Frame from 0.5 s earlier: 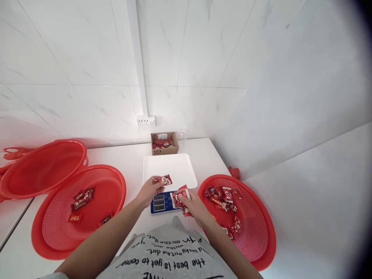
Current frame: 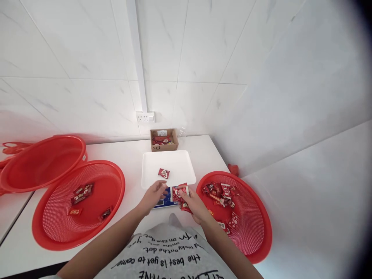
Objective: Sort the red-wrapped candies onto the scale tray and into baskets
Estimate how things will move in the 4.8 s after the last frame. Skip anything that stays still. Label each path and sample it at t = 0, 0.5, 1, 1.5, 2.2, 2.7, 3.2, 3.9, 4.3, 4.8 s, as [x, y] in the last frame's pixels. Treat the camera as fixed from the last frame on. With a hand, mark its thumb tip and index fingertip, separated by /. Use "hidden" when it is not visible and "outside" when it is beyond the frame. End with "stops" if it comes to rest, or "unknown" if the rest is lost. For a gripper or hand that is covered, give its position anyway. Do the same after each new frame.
red candy packet with white edges: [179, 193] [164, 194] [163, 175] stops
small red candy with round white logo: hidden hidden [183, 190] [163, 199] [173, 166] stops
red-wrapped candy: [185, 206] [182, 208] [185, 207] [172, 221] [188, 195] [182, 200] hidden hidden hidden hidden
left hand: [168, 185]/[167, 183] [163, 195]/[158, 198] [161, 184]/[150, 177] [165, 198]/[162, 206] [164, 179]/[165, 173] [165, 175]/[166, 168] [163, 198]/[162, 195] [163, 201]/[164, 199] [165, 204]/[165, 201] [171, 207]/[172, 204]
right hand: [178, 190]/[177, 190] [176, 192]/[177, 192] [179, 195]/[178, 194] [160, 212]/[160, 210] [185, 190]/[186, 189] [178, 193]/[180, 191] [219, 189]/[220, 184] [216, 201]/[215, 190] [214, 202]/[215, 193] [222, 200]/[219, 194]

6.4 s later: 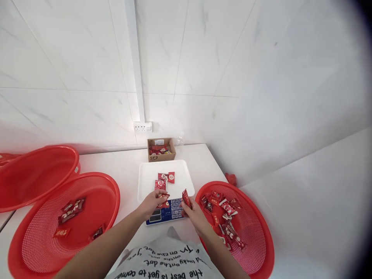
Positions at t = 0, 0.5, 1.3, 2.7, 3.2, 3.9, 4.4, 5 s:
red candy packet with white edges: [160, 184] [160, 184] [160, 184] [160, 184] [160, 184] [158, 184] [183, 189] [164, 203]
red candy packet with flower pattern: [163, 203] [173, 187] stops
long red candy stick: [187, 199] [195, 198] [164, 215] hidden [178, 177] stops
small red-wrapped candy: [163, 194] [171, 184] [171, 186] [169, 184] [154, 209] [140, 218] [158, 212] hidden
left hand: [170, 196]/[168, 194] [175, 188]/[171, 179] [159, 209]/[160, 215] [145, 224]/[146, 224] [157, 204]/[160, 208] [140, 212]/[143, 216] [157, 202]/[160, 206] [157, 188]/[168, 192]
right hand: [180, 201]/[181, 202] [190, 200]/[189, 200] [167, 215]/[168, 217] [173, 183]/[169, 181] [160, 207]/[156, 196] [161, 187]/[157, 178] [179, 193]/[180, 186] [212, 204]/[211, 199]

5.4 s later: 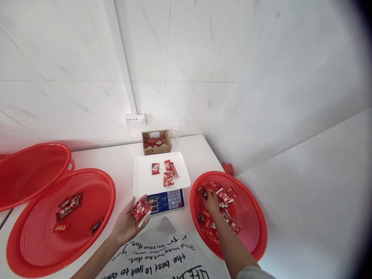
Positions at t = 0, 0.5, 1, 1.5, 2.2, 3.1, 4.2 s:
red candy packet with white edges: [140, 210] [159, 204] [146, 203] [149, 204] [152, 208] [150, 216] [133, 218]
small orange-red candy: hidden hidden hidden hidden hidden [208, 196] [157, 180]
left hand: [138, 198]/[146, 195] [158, 193]/[164, 193] [146, 193]/[152, 191] [149, 194]/[155, 192] [153, 197]/[158, 196] [153, 203]/[156, 203] [135, 202]/[140, 202]
right hand: [203, 197]/[207, 189] [205, 199]/[206, 191] [207, 204]/[205, 196] [217, 204]/[216, 192] [210, 205]/[206, 198] [205, 196]/[204, 195] [162, 173]/[165, 163]

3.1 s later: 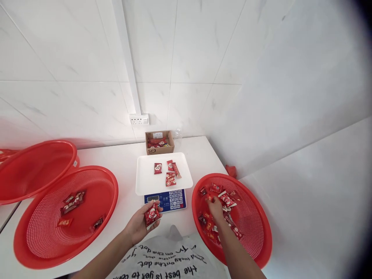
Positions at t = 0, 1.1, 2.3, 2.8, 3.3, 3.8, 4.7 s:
red candy packet with white edges: [152, 215] [136, 216] [171, 222] [187, 223] [162, 203] [162, 207] [149, 229]
small orange-red candy: [210, 199] [159, 180] stops
left hand: [155, 202]/[158, 203] [137, 201]/[142, 201] [176, 223]/[181, 214] [190, 234]/[195, 211] [166, 201]/[169, 196] [166, 198]/[169, 206] [157, 210]/[150, 217]
right hand: [207, 198]/[206, 198] [164, 174]/[168, 164] [172, 194]/[159, 205] [184, 191]/[174, 203] [167, 192]/[160, 198] [166, 203]/[158, 206] [142, 232]/[145, 234]

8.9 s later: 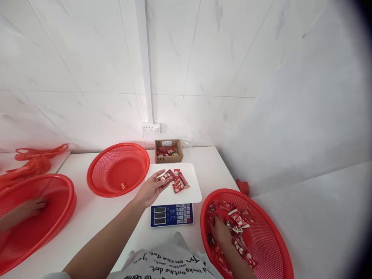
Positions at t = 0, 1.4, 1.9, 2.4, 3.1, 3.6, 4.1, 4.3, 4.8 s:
dark red candy packet with gold characters: [166, 177] [202, 230] [169, 180] [142, 163] [137, 164] stops
red candy packet with flower pattern: [178, 185] [178, 185] [178, 185] [178, 185] [178, 185] [178, 185] [176, 184] [175, 179] [177, 177]
bunch of red candy packets: hidden hidden hidden [227, 217] [169, 214] [145, 221] [144, 225] [144, 213] [158, 197]
left hand: [167, 179]/[166, 171] [185, 236]/[196, 212] [171, 185]/[168, 178] [143, 168]/[142, 162] [176, 210]/[174, 211] [149, 204]/[150, 205] [154, 202]/[157, 207] [156, 188]/[158, 195] [168, 175]/[164, 192]

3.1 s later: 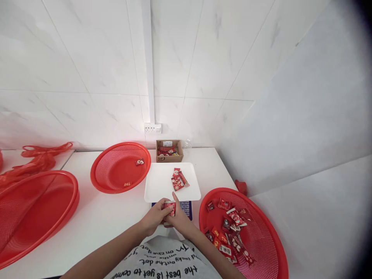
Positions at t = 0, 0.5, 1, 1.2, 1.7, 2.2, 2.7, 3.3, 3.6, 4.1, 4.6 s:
red candy packet with flower pattern: [177, 183] [177, 183] [177, 182] [176, 176] [178, 169] [184, 170] [166, 172] [130, 167] [127, 174] stops
long red candy stick: [184, 179] [184, 179] hidden hidden hidden hidden hidden [183, 177] [182, 176] [174, 175] [190, 171]
bunch of red candy packets: [170, 208] [147, 214] [146, 217] [147, 205] [161, 188] [163, 195] [151, 192] [131, 177] [146, 188] [156, 186] [164, 188]
left hand: [177, 204]/[174, 206] [151, 199]/[152, 199] [156, 197]/[158, 202] [158, 182]/[160, 189] [170, 168]/[166, 184] [165, 171]/[168, 187] [160, 170]/[158, 183] [131, 167]/[134, 169] [153, 173]/[154, 176] [170, 166]/[167, 177] [176, 162]/[173, 176]
right hand: [160, 215]/[171, 191] [174, 194]/[174, 186] [178, 185]/[172, 179] [176, 178]/[175, 167] [185, 164]/[183, 173] [194, 169]/[195, 184] [175, 169]/[174, 178] [185, 183]/[184, 179] [181, 179]/[180, 179] [181, 174]/[174, 169] [202, 170]/[197, 183]

